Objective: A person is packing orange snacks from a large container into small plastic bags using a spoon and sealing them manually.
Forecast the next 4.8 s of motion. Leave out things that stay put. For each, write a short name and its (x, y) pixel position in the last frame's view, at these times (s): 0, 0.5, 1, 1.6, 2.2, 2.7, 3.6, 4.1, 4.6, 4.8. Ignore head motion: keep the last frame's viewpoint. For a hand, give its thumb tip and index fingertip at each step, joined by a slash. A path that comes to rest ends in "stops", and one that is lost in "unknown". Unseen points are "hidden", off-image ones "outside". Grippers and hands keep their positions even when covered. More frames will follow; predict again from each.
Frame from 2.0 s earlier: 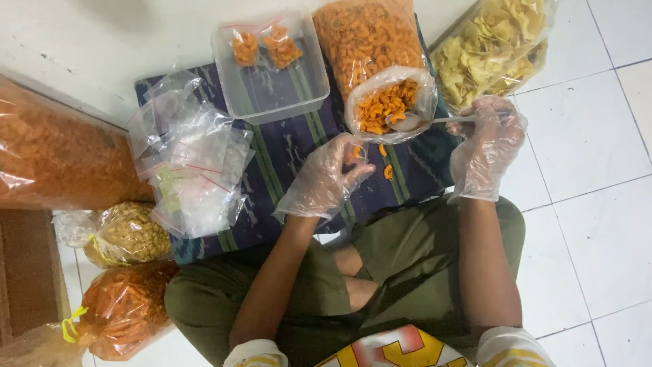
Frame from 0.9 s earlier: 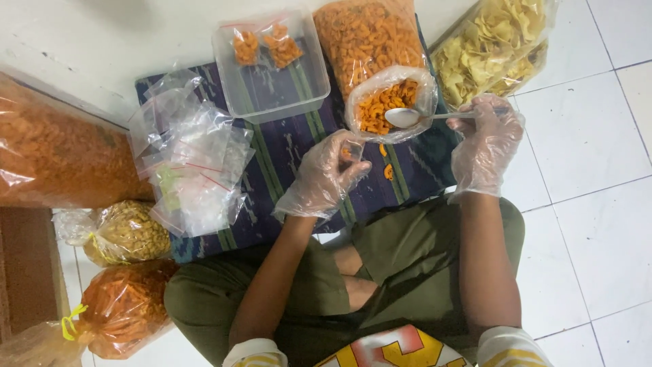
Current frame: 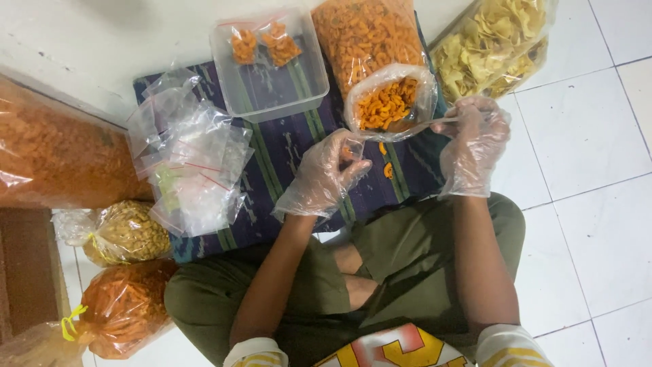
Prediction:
metal spoon: (426, 123) (436, 118) (410, 133) (454, 117) (433, 125) (440, 121) (408, 140) (428, 122) stops
right hand: (460, 107)/(459, 102) (485, 99)/(490, 95) (464, 120)/(445, 127) (508, 109)/(492, 104) (475, 110)/(461, 109) (483, 104)/(483, 99) (458, 127)/(442, 131) (485, 122)/(471, 123) (462, 111)/(452, 109) (461, 107)/(456, 103)

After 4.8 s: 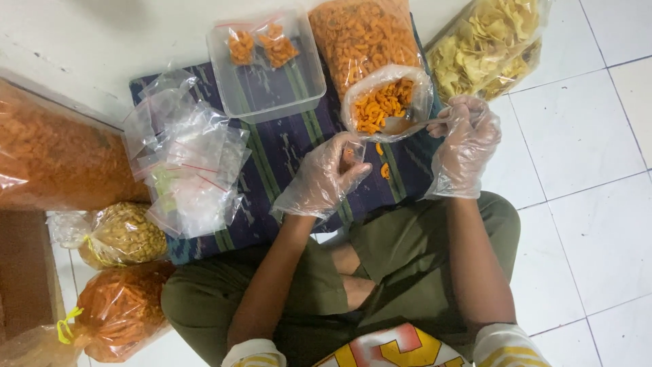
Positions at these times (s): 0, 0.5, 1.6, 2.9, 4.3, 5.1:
metal spoon: (422, 123) (419, 120) (418, 129) (423, 123) (402, 143) (445, 118)
right hand: (456, 106)/(452, 102) (448, 105)/(447, 100) (475, 111)/(466, 111) (460, 105)/(457, 103) (430, 156)/(425, 158) (488, 119)/(488, 114)

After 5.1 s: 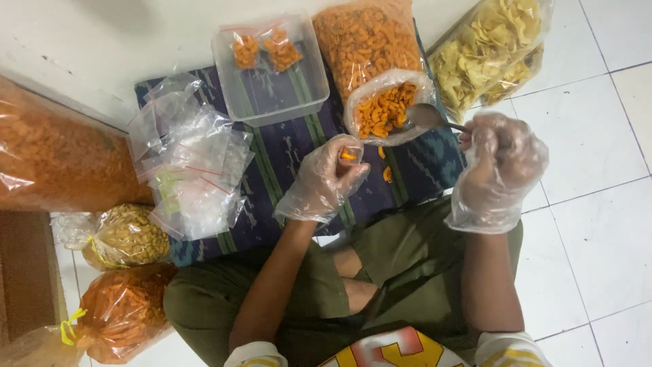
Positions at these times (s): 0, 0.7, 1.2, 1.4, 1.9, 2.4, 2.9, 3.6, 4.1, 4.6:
metal spoon: (446, 123) (420, 131) (435, 123) (437, 122) (425, 139) (418, 133) (425, 125) (417, 130) (434, 121) (420, 113)
right hand: (489, 125)/(489, 119) (447, 117)/(438, 118) (478, 106)/(480, 104) (479, 107)/(483, 100) (486, 116)/(470, 119) (475, 136)/(467, 138) (460, 118)/(448, 118) (444, 120)/(435, 118) (469, 107)/(469, 102) (454, 106)/(458, 101)

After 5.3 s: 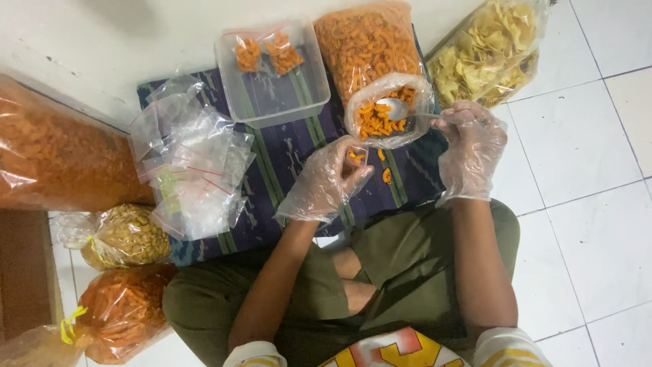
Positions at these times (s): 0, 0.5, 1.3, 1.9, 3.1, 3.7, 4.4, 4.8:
metal spoon: (420, 114) (425, 122) (385, 155) (440, 130) (432, 125) (397, 147) (397, 150) (371, 158)
right hand: (447, 112)/(450, 103) (465, 116)/(466, 108) (440, 155)/(426, 151) (485, 120)/(466, 121) (476, 111)/(478, 103) (440, 145)/(425, 148) (434, 145)/(426, 157) (416, 153)/(414, 158)

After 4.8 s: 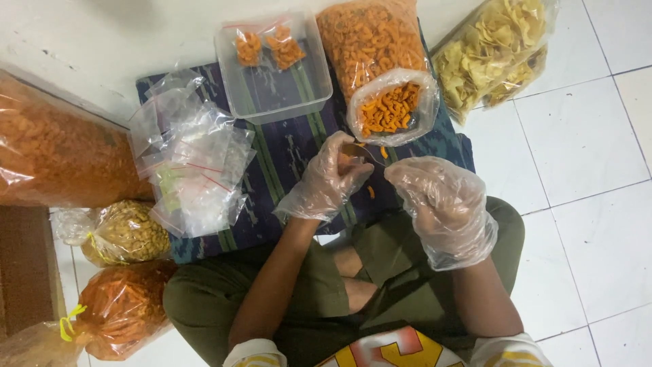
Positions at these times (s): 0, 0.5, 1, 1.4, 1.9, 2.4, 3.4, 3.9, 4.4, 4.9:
metal spoon: (373, 158) (373, 163) (373, 163) (402, 149) (430, 135) (416, 132) (431, 127) (413, 129) (422, 124) (420, 123)
left hand: (376, 169)/(357, 145) (362, 163)/(347, 163) (382, 168)/(350, 157) (361, 162)/(349, 152) (377, 173)/(351, 163) (375, 168)/(352, 149) (367, 166)/(357, 151) stops
right hand: (420, 153)/(418, 158) (431, 160)/(436, 157) (433, 171)/(449, 163) (454, 177)/(482, 164) (467, 121)/(454, 120) (455, 120)/(445, 114) (491, 105)/(476, 111) (442, 117)/(432, 112) (462, 112)/(462, 105) (458, 109)/(456, 102)

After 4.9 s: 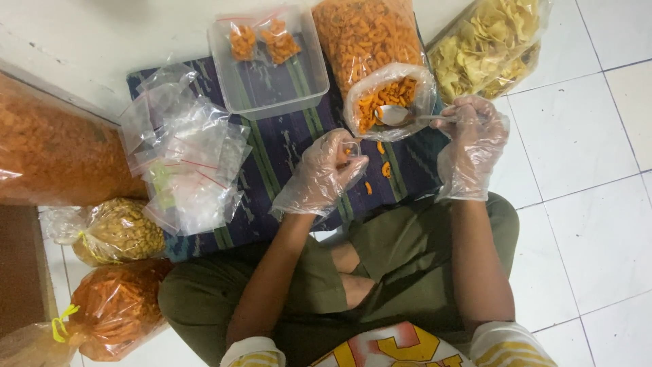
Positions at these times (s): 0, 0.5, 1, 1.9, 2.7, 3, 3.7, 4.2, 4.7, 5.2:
metal spoon: (418, 117) (407, 141) (444, 119) (418, 123) (421, 123) (430, 120) (428, 116) (401, 142) (424, 122) (419, 117)
right hand: (456, 104)/(454, 96) (469, 128)/(453, 127) (488, 114)/(471, 111) (454, 109)/(450, 103) (462, 105)/(461, 100) (474, 105)/(475, 100) (472, 103)/(471, 99) (457, 129)/(442, 129) (481, 124)/(461, 129) (454, 110)/(443, 112)

